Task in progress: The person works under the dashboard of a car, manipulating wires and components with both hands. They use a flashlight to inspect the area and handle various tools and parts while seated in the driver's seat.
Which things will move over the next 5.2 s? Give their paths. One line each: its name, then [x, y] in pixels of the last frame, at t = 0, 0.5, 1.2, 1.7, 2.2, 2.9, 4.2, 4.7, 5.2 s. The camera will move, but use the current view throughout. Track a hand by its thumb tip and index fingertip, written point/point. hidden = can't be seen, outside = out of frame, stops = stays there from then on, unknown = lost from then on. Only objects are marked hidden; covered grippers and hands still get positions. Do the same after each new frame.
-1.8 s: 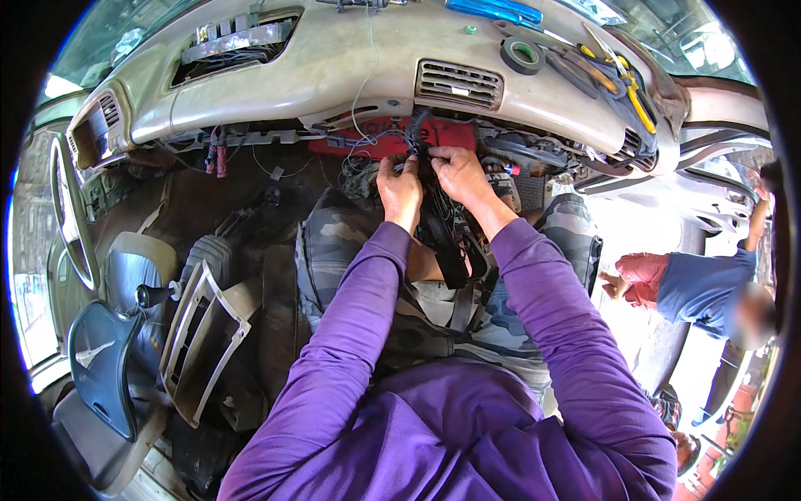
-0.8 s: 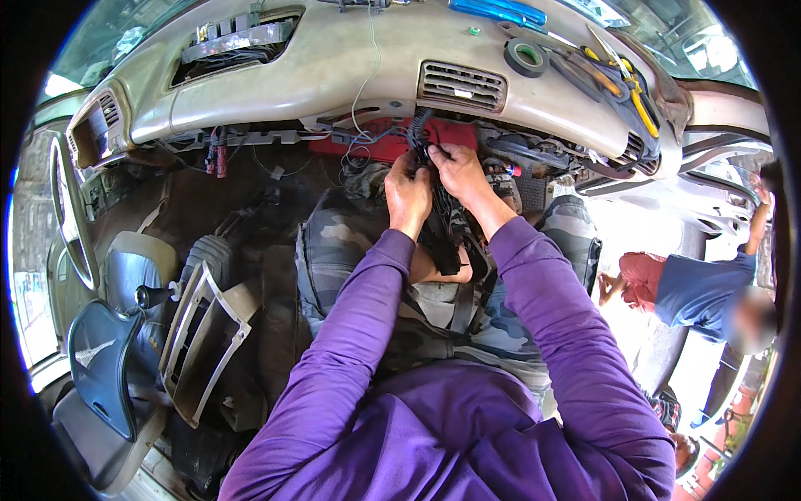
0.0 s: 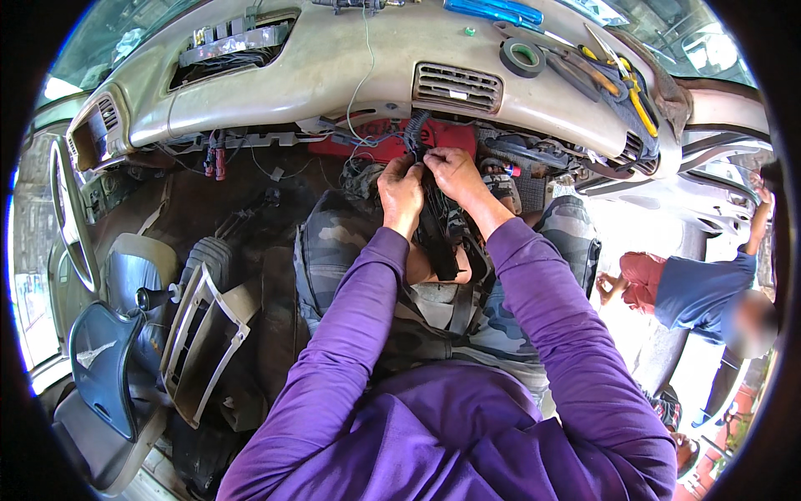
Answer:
left hand: [417, 165]/[416, 155] [421, 166]/[424, 160] [405, 158]/[407, 158] [411, 158]/[413, 160] [413, 160]/[418, 157] [416, 166]/[416, 167] [425, 167]/[425, 169] [355, 157]/[352, 154] [436, 185]/[423, 159]
right hand: [425, 157]/[427, 156] [421, 153]/[430, 155] [430, 164]/[423, 155] [432, 162]/[422, 155] [424, 157]/[426, 154] [417, 152]/[422, 155] [457, 18]/[473, 4] [544, 64]/[547, 52] [477, 42]/[483, 32]

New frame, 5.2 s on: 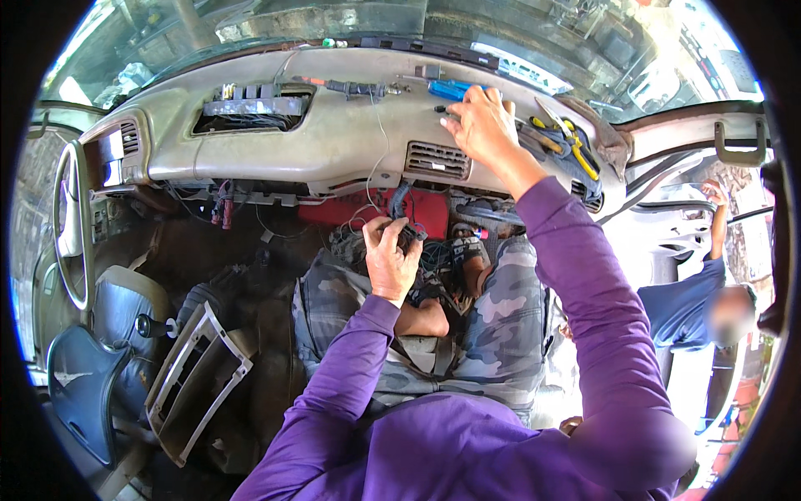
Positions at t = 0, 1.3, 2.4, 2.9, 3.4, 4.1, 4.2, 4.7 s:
black wiring harness with connector: [405, 229] [412, 248] [418, 248] [413, 241] stops
left hand: [418, 243]/[408, 220] [417, 251]/[426, 228] [432, 257]/[433, 230] [428, 246]/[418, 214] [427, 247]/[424, 222] [421, 247]/[423, 221] stops
right hand: [451, 122]/[456, 113] [437, 241]/[438, 240] [439, 244]/[440, 240] [449, 231]/[447, 230] [436, 243]/[439, 239] stops

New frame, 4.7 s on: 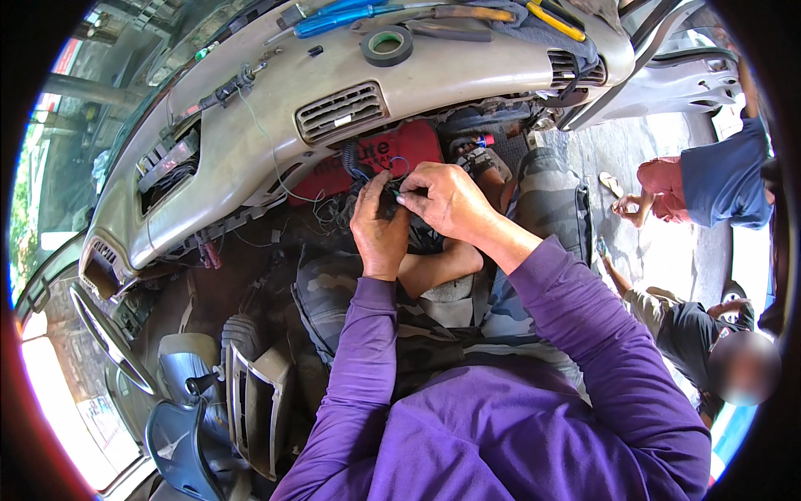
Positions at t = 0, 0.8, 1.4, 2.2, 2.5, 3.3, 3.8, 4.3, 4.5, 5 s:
black wiring harness with connector: [390, 198] [394, 198] [397, 199] [393, 205] [394, 200] [404, 201] [374, 200] stops
small green fuse: [397, 194] hidden hidden hidden hidden hidden hidden [380, 191] [381, 188] hidden
left hand: [400, 202]/[386, 174] [403, 203]/[389, 174] [405, 204]/[396, 178] [402, 214]/[358, 168] [402, 211]/[367, 164] [419, 222]/[380, 162] [356, 215]/[353, 173] [383, 200]/[379, 179] [388, 199]/[383, 176] [397, 209]/[392, 194]
right hand: [406, 199]/[407, 192] [407, 199]/[409, 193] [408, 200]/[411, 193] [404, 214]/[396, 189] [406, 211]/[401, 185] [408, 216]/[402, 192] [405, 202]/[401, 181] [406, 189]/[387, 186] [400, 191]/[385, 187] [393, 194]/[399, 190]

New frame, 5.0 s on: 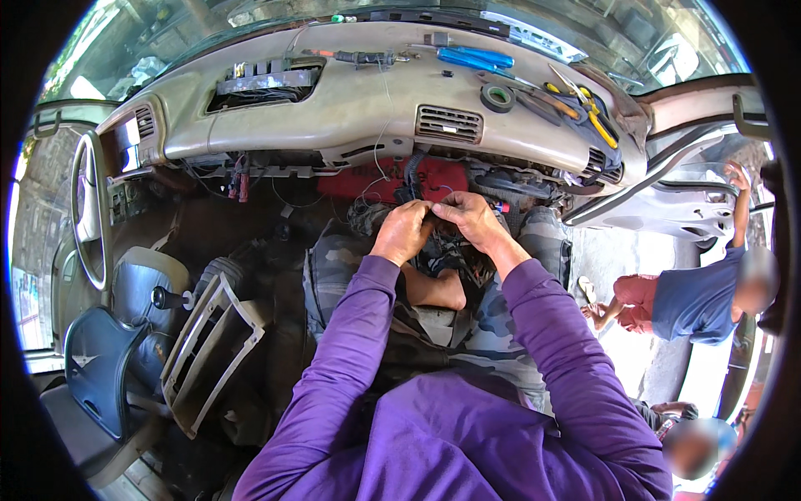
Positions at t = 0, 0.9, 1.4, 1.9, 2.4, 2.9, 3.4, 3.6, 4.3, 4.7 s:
black wiring harness with connector: [425, 204] [405, 196] stops
test light probe with wire: [365, 58] [365, 58] [365, 58] [358, 60] [363, 35] [386, 38] [379, 52] [369, 61] [365, 63] [348, 59]
long fuse and relay box: [265, 80] [265, 80] [265, 80] [283, 88] [277, 91] [276, 86] [276, 90] [275, 91] stops
left hand: [432, 222]/[433, 208] [352, 287]/[345, 266] [273, 156]/[265, 140] [231, 82]/[217, 90] [225, 78]/[212, 90] [223, 78]/[220, 74] [217, 81]/[215, 78] [216, 83]/[212, 79] [210, 88]/[205, 84] [211, 85]/[205, 83]
right hand: [436, 207]/[437, 208] [503, 495]/[404, 460] [490, 475]/[375, 425] [363, 73]/[361, 62] [338, 27]/[339, 12] [350, 38]/[345, 41] [339, 57]/[342, 52] [330, 74]/[330, 69] [327, 79]/[322, 66] [313, 77]/[304, 67]

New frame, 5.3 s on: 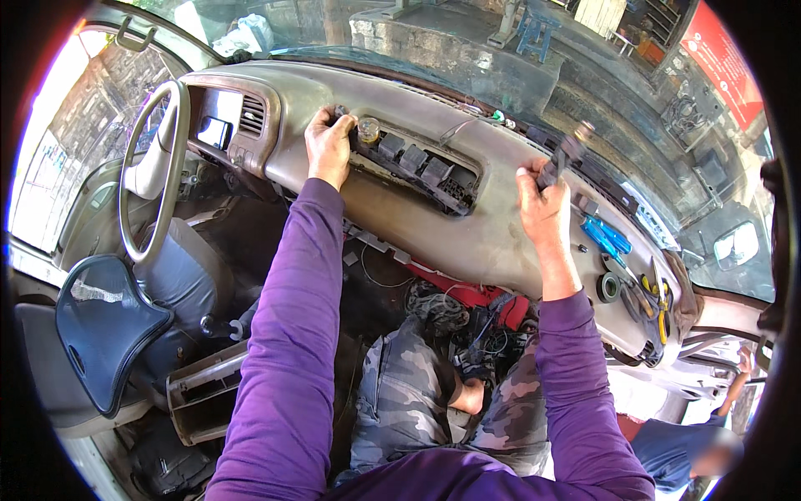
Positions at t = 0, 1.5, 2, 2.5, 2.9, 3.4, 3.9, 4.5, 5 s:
test light probe with wire: [559, 163] hidden [523, 187] stops
long fuse and relay box: [411, 163] [415, 140] [411, 141] [410, 148] [411, 155] stops
left hand: [351, 118]/[348, 111] [371, 127]/[360, 102] [369, 131]/[326, 106] [371, 139]/[354, 122] [292, 184]/[283, 182] [217, 183]/[203, 195] [210, 172]/[205, 181] [236, 204]/[239, 209] [361, 214]/[357, 202]
right hand: [515, 172]/[522, 171] [474, 185]/[469, 162] [468, 183]/[466, 160] [545, 282]/[567, 250] [561, 425]/[583, 411] [571, 410]/[581, 398] [564, 398]/[576, 383] [554, 408]/[572, 392] [569, 432]/[583, 422]

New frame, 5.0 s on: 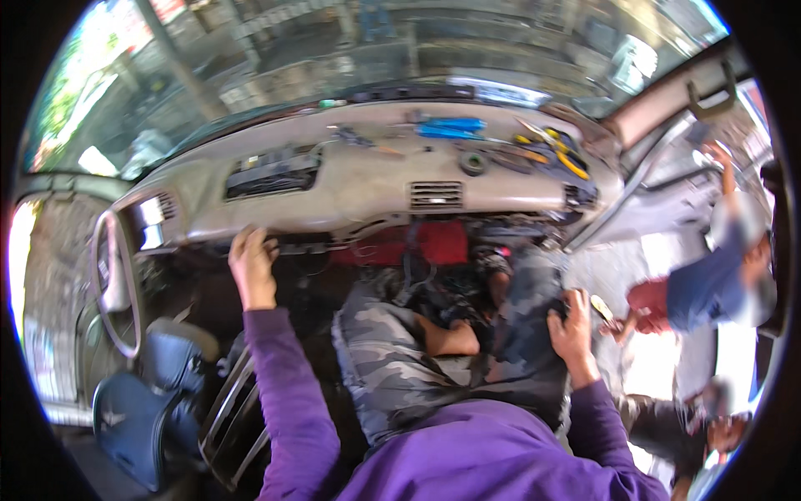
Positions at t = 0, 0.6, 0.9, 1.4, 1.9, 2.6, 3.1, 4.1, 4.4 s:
test light probe with wire: [357, 139] [357, 139] [359, 141] [353, 101] [342, 115] [333, 117] [351, 132] [348, 143] [348, 143]
left hand: [255, 230]/[252, 225] [232, 168]/[221, 181] [241, 163]/[230, 177] [228, 162]/[218, 173] [209, 169]/[212, 175] [218, 169]/[214, 174] [237, 172]/[229, 171] [241, 240]/[232, 232] [312, 330]/[310, 322]
right hand: [553, 315]/[561, 298] [388, 177]/[388, 161] [371, 153]/[379, 140] [348, 117]/[346, 112] [332, 137]/[330, 128] [329, 133]/[325, 124] [362, 148]/[375, 137] [555, 419]/[570, 402] [550, 412]/[565, 395]

